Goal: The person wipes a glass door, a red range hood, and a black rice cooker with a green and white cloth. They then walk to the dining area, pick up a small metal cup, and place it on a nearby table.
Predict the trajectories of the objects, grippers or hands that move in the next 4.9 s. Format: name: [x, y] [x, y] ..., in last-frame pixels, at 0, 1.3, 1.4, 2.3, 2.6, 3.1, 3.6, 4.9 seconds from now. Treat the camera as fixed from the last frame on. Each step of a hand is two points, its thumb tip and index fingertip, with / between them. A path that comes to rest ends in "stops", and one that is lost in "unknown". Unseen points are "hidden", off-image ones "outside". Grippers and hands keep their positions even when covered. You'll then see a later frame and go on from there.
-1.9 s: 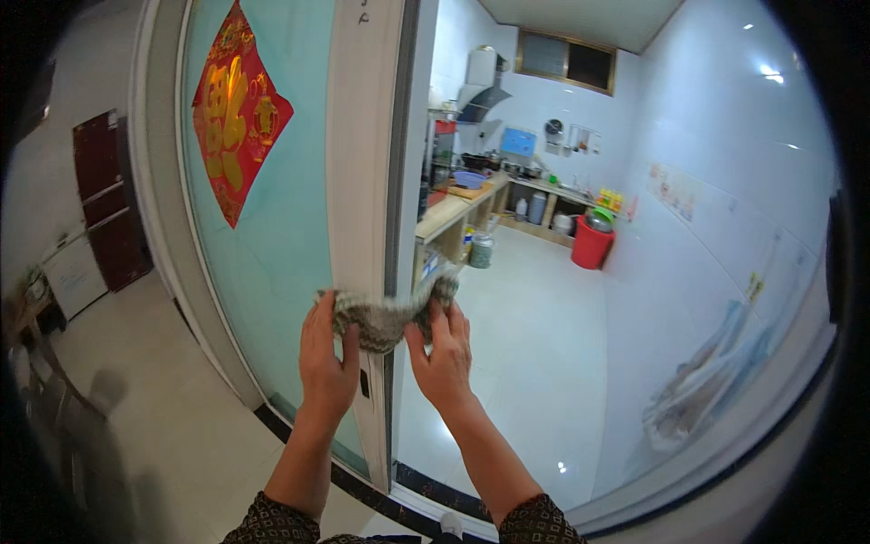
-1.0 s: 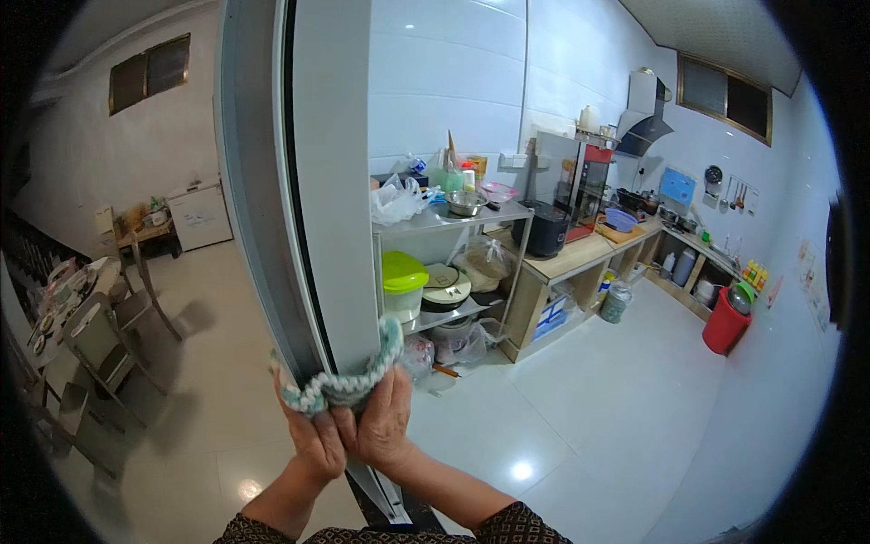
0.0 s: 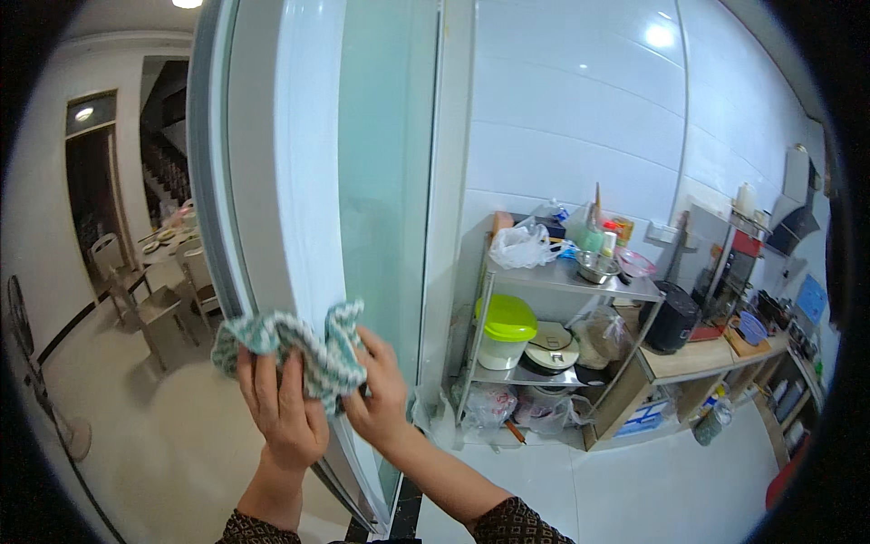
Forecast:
green and white striped cloth: [302, 350] [328, 342] [330, 343] [340, 308] [353, 212] [342, 187] [367, 189] [339, 310]
left hand: [306, 394]/[284, 351] [351, 368]/[344, 335] [356, 364]/[347, 333] [357, 333]/[346, 303] [346, 236]/[340, 192] [332, 212]/[330, 162] [368, 220]/[367, 164] [347, 350]/[335, 311]
right hand: [346, 371]/[344, 336] [352, 341]/[350, 322] [353, 340]/[350, 323] [353, 303]/[353, 285] [363, 199]/[370, 173] [354, 187]/[351, 168] [381, 202]/[370, 193] [355, 316]/[349, 307]

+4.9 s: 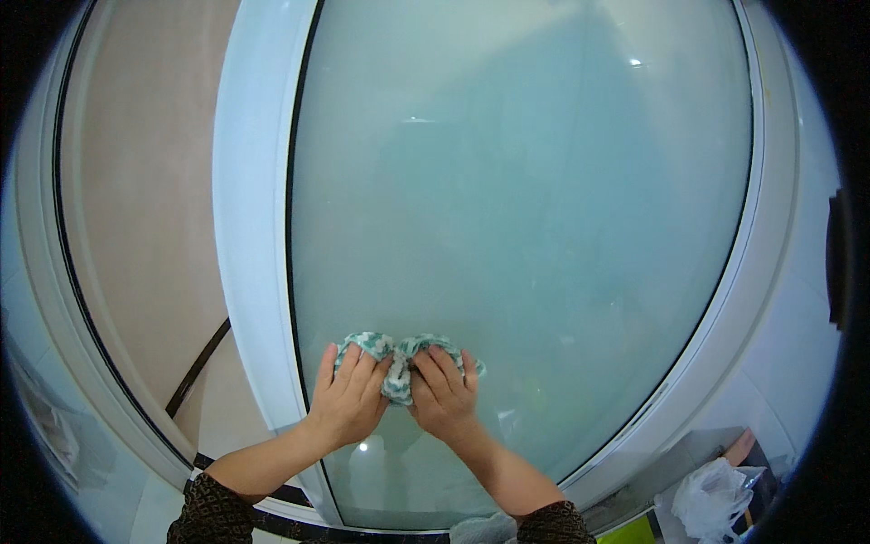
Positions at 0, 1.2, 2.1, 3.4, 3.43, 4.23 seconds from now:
green and white striped cloth: [401, 363] [461, 264] [649, 311] [419, 271] [401, 294] [415, 376]
left hand: [377, 393]/[385, 356] [432, 306]/[440, 252] [631, 340]/[651, 311] [393, 327]/[383, 275] [388, 347]/[378, 298] [410, 403]/[406, 366]
right hand: [409, 382]/[409, 370] [459, 291]/[478, 241] [643, 321]/[670, 314] [418, 310]/[424, 262] [410, 332]/[413, 288] [430, 392]/[424, 368]

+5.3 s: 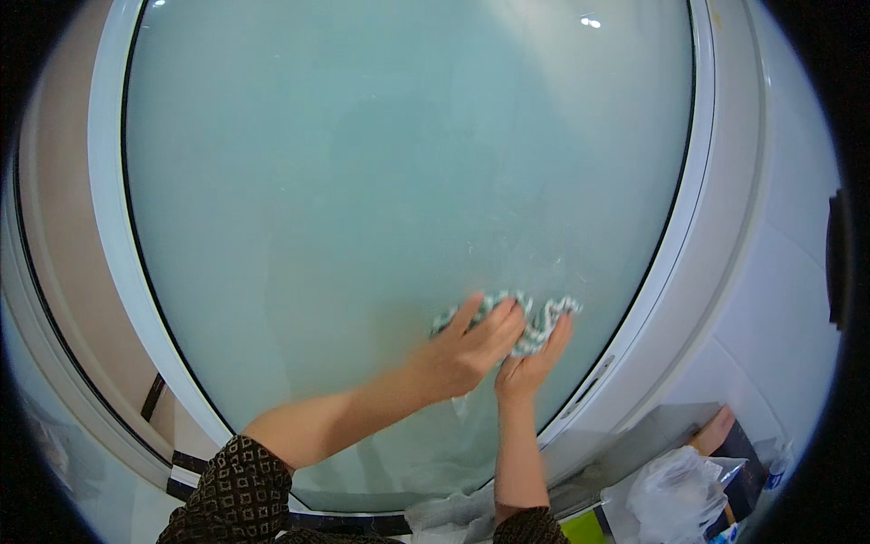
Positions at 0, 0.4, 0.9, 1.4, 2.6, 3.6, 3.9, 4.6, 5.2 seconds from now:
green and white striped cloth: [519, 321] [466, 372] [339, 307] [337, 393] [362, 540] hidden hidden hidden hidden
left hand: [495, 349]/[514, 321] [428, 395]/[447, 372] [309, 336]/[311, 304] [321, 410]/[322, 391] [348, 539]/[367, 526] unknown
right hand: [521, 336]/[547, 310] [471, 390]/[487, 356] [351, 334]/[352, 294] [351, 406]/[344, 391] outside/[377, 540] unknown

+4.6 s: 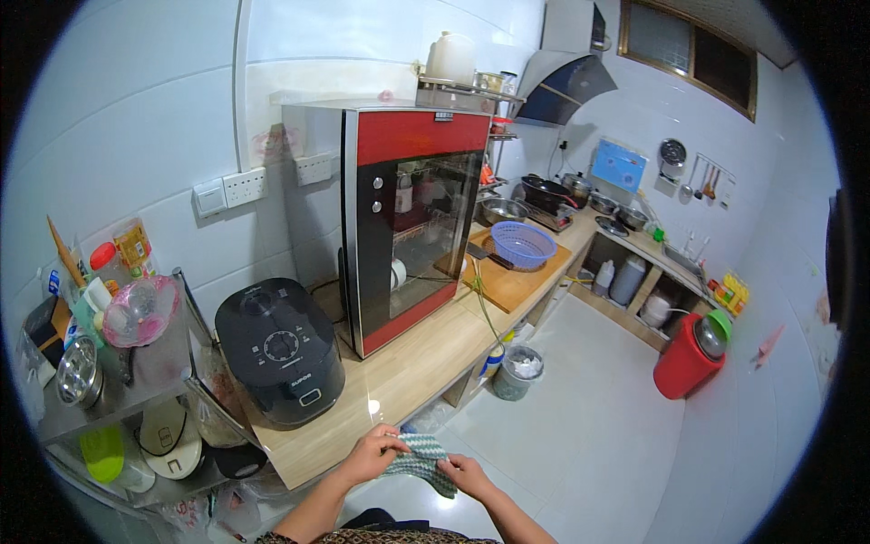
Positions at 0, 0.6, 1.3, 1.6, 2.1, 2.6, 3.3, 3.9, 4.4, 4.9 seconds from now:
green and white striped cloth: [419, 460] [388, 192] [386, 240] [397, 196] [414, 203] [429, 206] [411, 133] [382, 152] [376, 226] [378, 220]
left hand: [393, 453]/[407, 448] [360, 216]/[371, 199] [376, 252]/[377, 237] [393, 218]/[393, 202] [408, 215]/[408, 193] [428, 218]/[431, 197] [398, 142]/[400, 121] [354, 158]/[365, 134] [358, 246]/[361, 224] [358, 248]/[361, 230]
right hand: [437, 461]/[435, 462] [413, 210]/[417, 187] [396, 253]/[391, 234] [405, 209]/[403, 193] [418, 215]/[418, 209] [435, 223]/[434, 212] [402, 155]/[405, 139] [379, 166]/[375, 154] [383, 241]/[376, 235] [393, 226]/[385, 213]

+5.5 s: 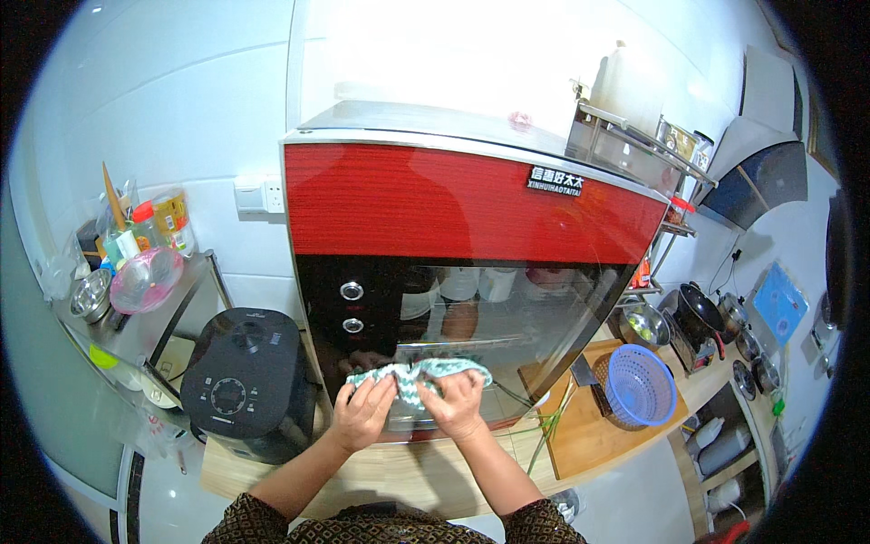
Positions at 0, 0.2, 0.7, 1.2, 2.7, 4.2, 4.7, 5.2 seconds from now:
green and white striped cloth: [412, 378] [448, 325] [562, 289] [493, 384] [373, 350] [424, 219] [484, 252] [576, 275]
left hand: [385, 404]/[391, 385] [421, 357]/[428, 335] [524, 326]/[562, 307] [459, 411]/[483, 396] [331, 376]/[331, 360] [387, 273]/[393, 233] [455, 304]/[468, 266] [550, 313]/[566, 280]
right hand: [425, 392]/[416, 384] [466, 338]/[461, 327] [558, 308]/[571, 302] [499, 404]/[504, 383] [398, 374]/[387, 354] [436, 266]/[434, 231] [488, 294]/[496, 269] [563, 308]/[583, 285]

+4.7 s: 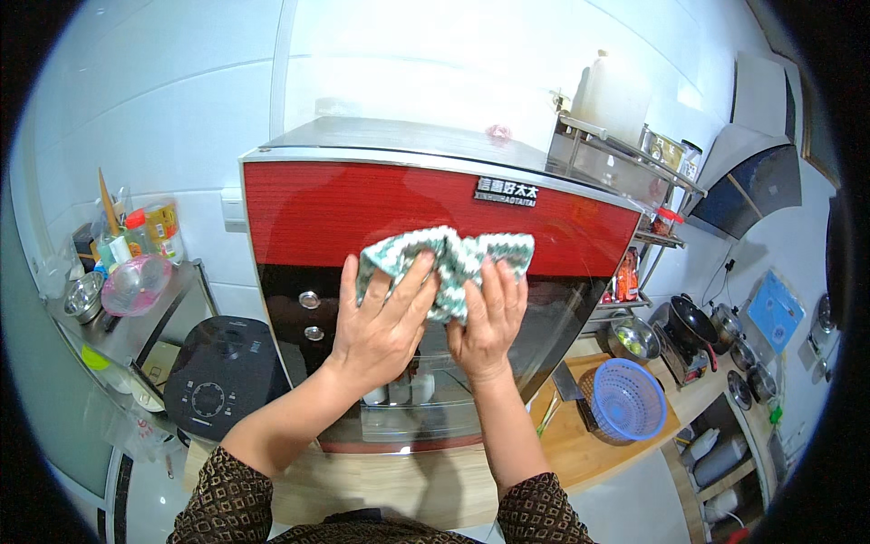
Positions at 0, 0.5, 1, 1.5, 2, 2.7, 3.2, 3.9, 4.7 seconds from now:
green and white striped cloth: [449, 267] [547, 290] [504, 385] [406, 415] [351, 370] [350, 405] [350, 412] [387, 352] [448, 280]
left hand: [419, 317]/[430, 280] [519, 328]/[536, 295] [468, 408]/[486, 390] [378, 432]/[386, 417] [324, 393]/[322, 376] [328, 425]/[327, 411] [333, 427]/[331, 417] [366, 385]/[363, 366] [421, 324]/[433, 282]
right hand: [453, 308]/[462, 283] [534, 323]/[557, 300] [499, 409]/[511, 394] [408, 436]/[419, 419] [368, 390]/[363, 370] [377, 423]/[365, 409] [366, 428]/[362, 417] [403, 378]/[399, 349] [453, 307]/[466, 275]

